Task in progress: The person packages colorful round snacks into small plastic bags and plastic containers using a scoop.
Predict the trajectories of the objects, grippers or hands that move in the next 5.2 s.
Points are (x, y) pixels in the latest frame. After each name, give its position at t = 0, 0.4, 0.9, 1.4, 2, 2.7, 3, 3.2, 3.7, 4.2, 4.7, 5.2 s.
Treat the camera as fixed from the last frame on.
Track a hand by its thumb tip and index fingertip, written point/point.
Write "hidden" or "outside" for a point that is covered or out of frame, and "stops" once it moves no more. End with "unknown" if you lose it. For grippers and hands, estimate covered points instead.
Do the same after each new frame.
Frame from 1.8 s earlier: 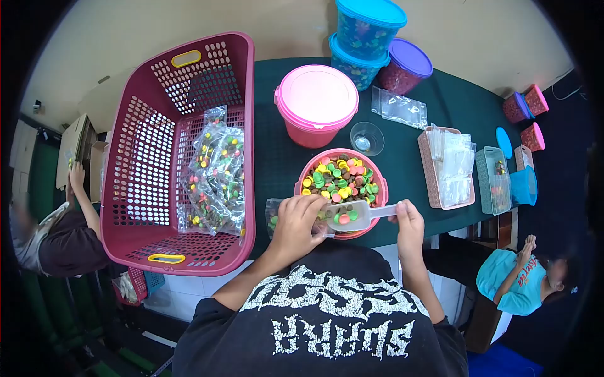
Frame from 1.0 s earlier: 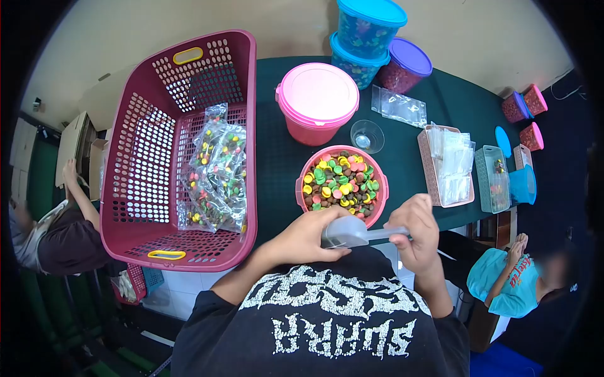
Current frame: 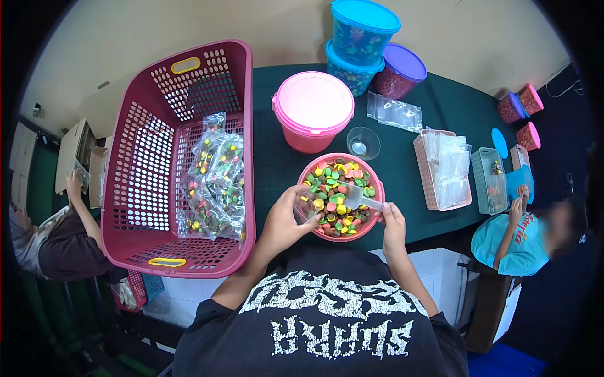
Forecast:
translucent plastic scoop: (359, 199) (367, 194) (360, 202) (353, 212) (356, 213) (362, 214) (410, 175) (406, 183) (384, 147) (366, 150) (369, 147) hidden
small clear zip bag: (306, 207) (296, 214) (296, 215) (297, 215) (308, 226) (325, 243) (310, 229) (309, 215) (306, 237) (312, 258) (295, 246) (285, 239)
left hand: (317, 217)/(307, 189) (316, 221)/(309, 190) (321, 226)/(316, 195) (323, 229)/(321, 195) unknown
right hand: (387, 202)/(379, 212) (402, 199)/(395, 203) (401, 200)/(394, 207) (396, 205)/(389, 220) (399, 206)/(394, 220) (413, 238)/(415, 225) (459, 185)/(447, 189) (445, 187)/(434, 191) (406, 161)/(401, 160) (384, 158)/(380, 158) (373, 151)/(378, 137) (341, 141)/(336, 127)

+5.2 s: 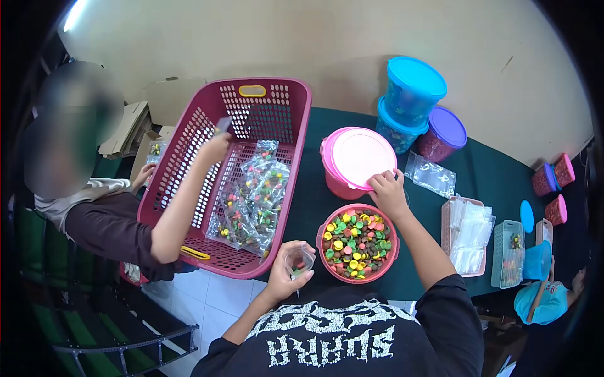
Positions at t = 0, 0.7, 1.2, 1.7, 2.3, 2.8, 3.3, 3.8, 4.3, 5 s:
small clear zip bag: (298, 264) (303, 254) (317, 254) (327, 273) (389, 287) (412, 298) (419, 296) (419, 296) (419, 273) (424, 262)
round pink lid: (363, 157) (371, 228) (358, 242) (350, 243) (345, 241) stops
left hand: (311, 275)/(302, 243) (316, 262)/(308, 231) (329, 266)/(325, 234) (327, 292)/(333, 257) (388, 296)/(386, 281) (406, 299)/(403, 292) (416, 298)/(416, 295) (415, 297)/(413, 294) (415, 275)/(411, 275) (414, 261)/(406, 263)
right hand: (372, 194)/(369, 181) (409, 231)/(408, 240) (390, 254)/(398, 253) (368, 280)/(380, 261) (396, 291)/(400, 279) (418, 300)/(418, 295) (422, 299)/(423, 295) (420, 297)/(423, 294) (424, 275)/(425, 273) (438, 260)/(440, 260)

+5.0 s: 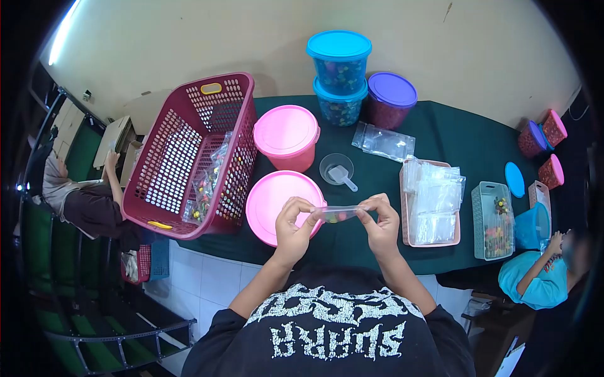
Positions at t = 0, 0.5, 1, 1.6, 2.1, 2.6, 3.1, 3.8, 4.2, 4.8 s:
small clear zip bag: (336, 214) (341, 197) (338, 209) (344, 221) (299, 206) (329, 211) (353, 205) (309, 194) (203, 174) (223, 169)
left hand: (322, 212)/(315, 216) (352, 215)/(337, 191) (332, 207)/(337, 198) (341, 216)/(340, 216) (267, 186)/(272, 193) (303, 185)/(309, 176) (316, 201)/(323, 200) (269, 218)/(268, 197) (162, 202)/(154, 180) (167, 201)/(164, 180)
right hand: (355, 212)/(359, 212) (346, 213)/(348, 205) (344, 216)/(349, 199) (358, 216)/(360, 212) (405, 192)/(409, 194) (339, 238)/(338, 221) (368, 215)/(358, 219) (291, 221)/(291, 204) (180, 192)/(191, 173) (187, 193)/(193, 171)

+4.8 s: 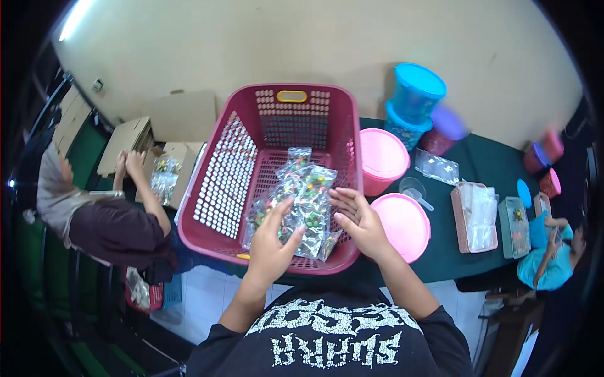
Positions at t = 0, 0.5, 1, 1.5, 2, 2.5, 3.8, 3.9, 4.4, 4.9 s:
small clear zip bag: hidden hidden hidden (475, 234) (480, 234) (495, 231) (415, 230) (421, 240) (420, 267) (416, 261)
left hand: (299, 229)/(290, 200) (393, 261)/(402, 241) (469, 242)/(470, 233) (469, 253)/(473, 239) (469, 253)/(473, 240) (488, 223)/(473, 217) (402, 228)/(395, 205) (409, 235)/(416, 214) (425, 287)/(437, 235) (418, 269)/(430, 245)
right hand: (336, 217)/(337, 191) (420, 231)/(418, 227) (483, 234)/(483, 232) (480, 237)/(493, 222) (493, 232)/(492, 227) (501, 234)/(497, 230) (443, 243)/(444, 226) (439, 248)/(441, 230) (422, 263)/(428, 264) (430, 257)/(437, 260)

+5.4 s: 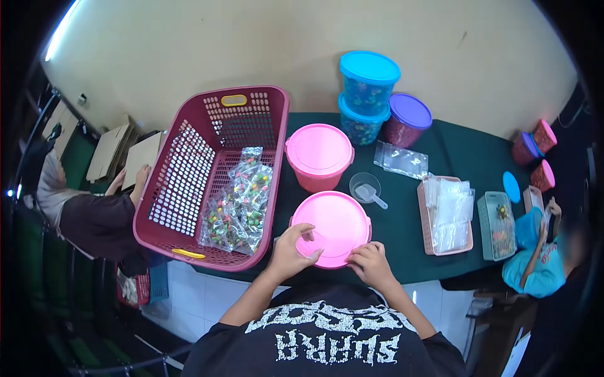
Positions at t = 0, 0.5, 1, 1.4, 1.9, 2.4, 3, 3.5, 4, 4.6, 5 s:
translucent plastic scoop: (369, 194) (369, 194) (370, 193) (370, 193) (370, 189) (369, 210) (353, 232) (354, 237) (348, 232) (375, 225) (366, 248)
round pink lid: (329, 228) (346, 186) (321, 147) stops
small clear zip bag: (309, 245) (293, 246) (287, 253) (287, 250) (296, 254) (303, 241) (310, 244) (306, 251) (314, 244) (308, 239) (305, 239)
left hand: (320, 252)/(312, 228) (310, 250)/(293, 229) (303, 253)/(283, 238) (302, 250)/(284, 236) (314, 255)/(298, 241) (316, 248)/(299, 228) (329, 253)/(304, 229) (332, 257)/(321, 229) (338, 251)/(322, 219) (330, 244)/(319, 217) (326, 244)/(316, 219)
right hand: (348, 268)/(348, 261) (368, 225)/(370, 220) (338, 173)/(337, 167) (387, 204)/(397, 201) (378, 205)/(378, 212) (396, 208)/(394, 207) (385, 225)/(381, 229) (392, 223)/(387, 228) (377, 230)/(384, 227) (397, 215)/(399, 216) (390, 242)/(389, 246)

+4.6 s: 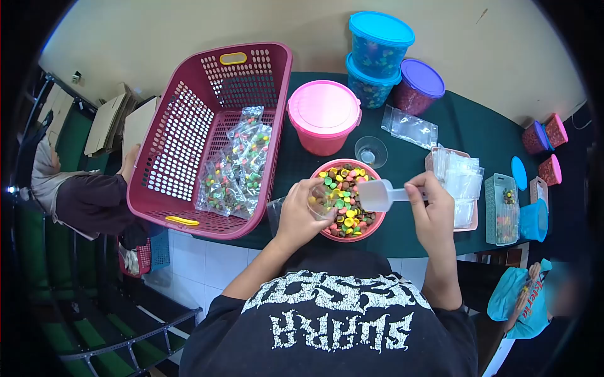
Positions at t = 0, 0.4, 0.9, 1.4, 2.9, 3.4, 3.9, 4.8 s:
translucent plastic scoop: (382, 195) (369, 217) (357, 218) (369, 208) (357, 222) (392, 197) (378, 206) (371, 213)
small clear zip bag: (308, 205) (306, 204) (308, 206) (305, 206) (336, 223) (304, 202) (303, 206) (301, 218)
left hand: (332, 212)/(321, 182) (327, 211)/(318, 183) (330, 214)/(322, 188) (326, 214)/(319, 185) (344, 254)/(363, 222) (315, 213)/(307, 194) (318, 216)/(309, 199) (319, 206)/(312, 196)
right hand: (408, 186)/(410, 187) (395, 213)/(394, 218) (381, 222)/(380, 224) (403, 208)/(399, 211) (374, 228)/(384, 215) (404, 198)/(410, 197) (398, 209)/(404, 211) (393, 226)/(394, 227)

